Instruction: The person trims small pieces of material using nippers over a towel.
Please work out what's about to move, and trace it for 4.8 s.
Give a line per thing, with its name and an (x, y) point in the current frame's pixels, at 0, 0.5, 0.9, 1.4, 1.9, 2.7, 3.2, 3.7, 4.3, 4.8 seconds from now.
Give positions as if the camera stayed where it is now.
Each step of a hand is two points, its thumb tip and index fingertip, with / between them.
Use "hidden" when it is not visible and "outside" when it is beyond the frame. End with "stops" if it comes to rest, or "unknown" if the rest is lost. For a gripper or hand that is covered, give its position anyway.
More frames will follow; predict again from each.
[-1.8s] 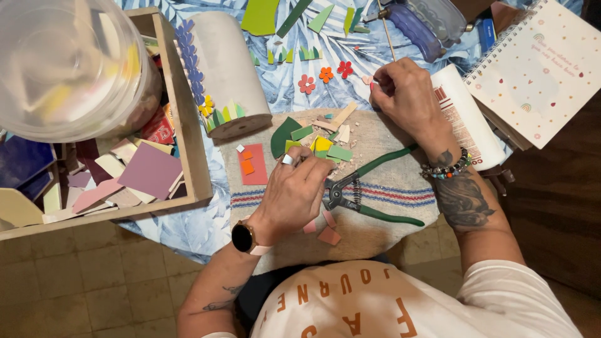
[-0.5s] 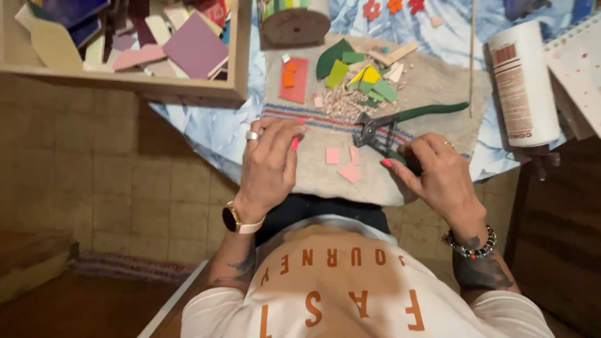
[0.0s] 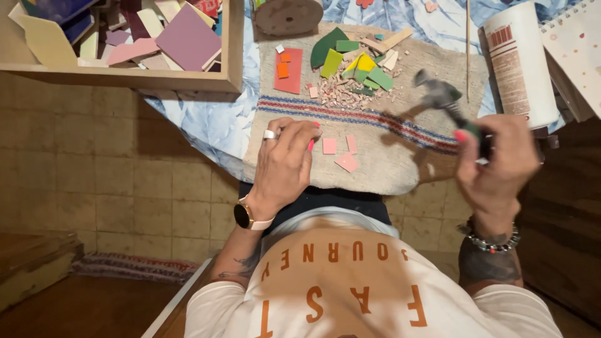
green-handled tile nippers: (453, 111) (455, 117) (428, 125) (401, 113) (387, 113) (381, 119) stops
narrow pink tile piece: (351, 144) (351, 144) (350, 134) (348, 121) (344, 123) (340, 123) (341, 122) (338, 122) stops
left hand: (302, 149)/(318, 133) (351, 149)/(347, 131) (359, 148)/(353, 146) (337, 124)/(339, 114) (334, 123)/(336, 115) (334, 125)/(336, 117) (334, 124)/(336, 117) (331, 122)/(333, 115) stops
right hand: (463, 128)/(477, 127) (482, 138)/(481, 143) (452, 141)/(452, 139) (419, 117)/(424, 121) (400, 132)/(398, 113) (406, 140)/(401, 114) (406, 138)/(407, 122) stops

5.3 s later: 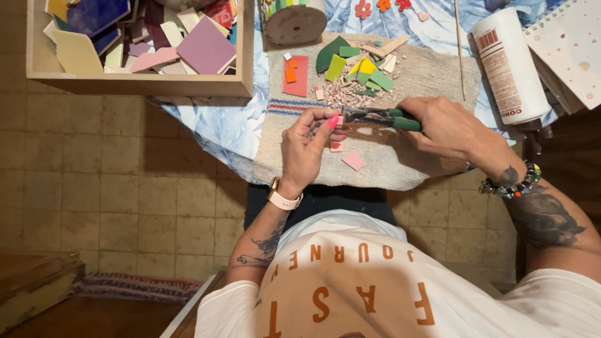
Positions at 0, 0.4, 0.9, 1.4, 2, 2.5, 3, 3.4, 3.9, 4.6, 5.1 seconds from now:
green-handled tile nippers: (377, 116) (378, 116) (376, 116) (383, 98) (389, 101) (387, 106) (401, 30) (376, 53) (375, 61) stops
narrow pink tile piece: (340, 120) (340, 120) (340, 120) (340, 112) (359, 107) (368, 115) (356, 27) (334, 38) (337, 48) (339, 53) (341, 55)
left hand: (332, 119)/(335, 114) (333, 121)/(336, 116) (333, 119)/(335, 115) (332, 113)/(339, 105) (328, 117)/(351, 104) (368, 112)/(368, 125) (351, 26)/(346, 52) (328, 29)/(334, 48) (330, 39)/(339, 48) (335, 46)/(338, 54) (338, 47)/(334, 65)
right hand: (410, 132)/(405, 121) (411, 131)/(405, 119) (403, 129)/(406, 119) (383, 126)/(389, 99) (360, 113)/(377, 100) (363, 123)/(377, 99) (406, 54)/(404, 38) (394, 78)/(379, 57) (387, 84)/(379, 58) (389, 80)/(385, 59) (388, 83)/(389, 65)

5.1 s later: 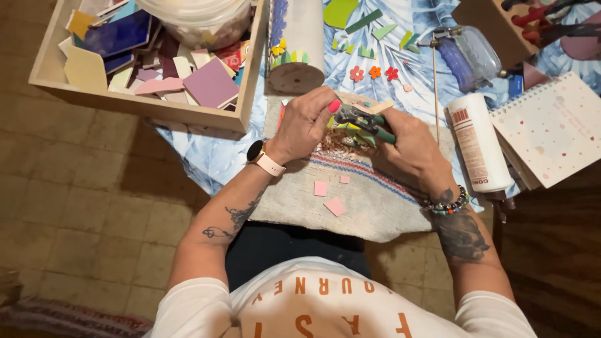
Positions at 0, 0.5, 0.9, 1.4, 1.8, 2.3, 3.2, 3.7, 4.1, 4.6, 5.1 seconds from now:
narrow pink tile piece: (338, 109) (340, 109) (340, 111) (340, 114) (340, 116) (341, 114) (340, 113) (339, 116) (339, 117) (338, 118) (338, 122)
left hand: (336, 102)/(330, 116) (338, 105)/(330, 118) (341, 105)/(331, 119) (340, 107)/(331, 121) (340, 110)/(334, 120) (340, 110)/(336, 117) (339, 108)/(335, 118) (339, 112)/(335, 121) (337, 113)/(338, 118) (336, 113)/(337, 120) (334, 120)/(342, 121)

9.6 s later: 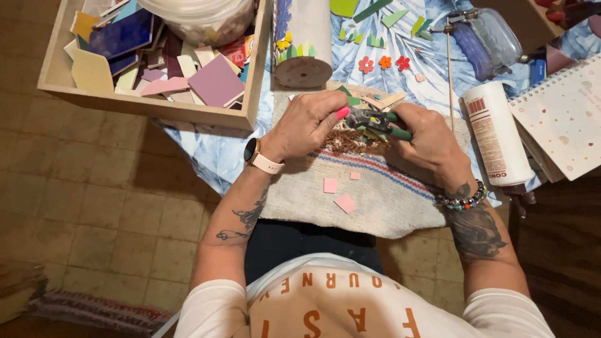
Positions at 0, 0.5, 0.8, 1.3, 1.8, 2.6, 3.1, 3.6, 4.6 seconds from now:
left hand: (341, 110)/(356, 107) (343, 120)/(356, 118) (345, 116)/(351, 124) (346, 107)/(348, 113) (346, 107)/(344, 117) (345, 112)/(355, 111) (342, 112)/(357, 109) (342, 118)/(351, 119) (346, 106)/(348, 113)

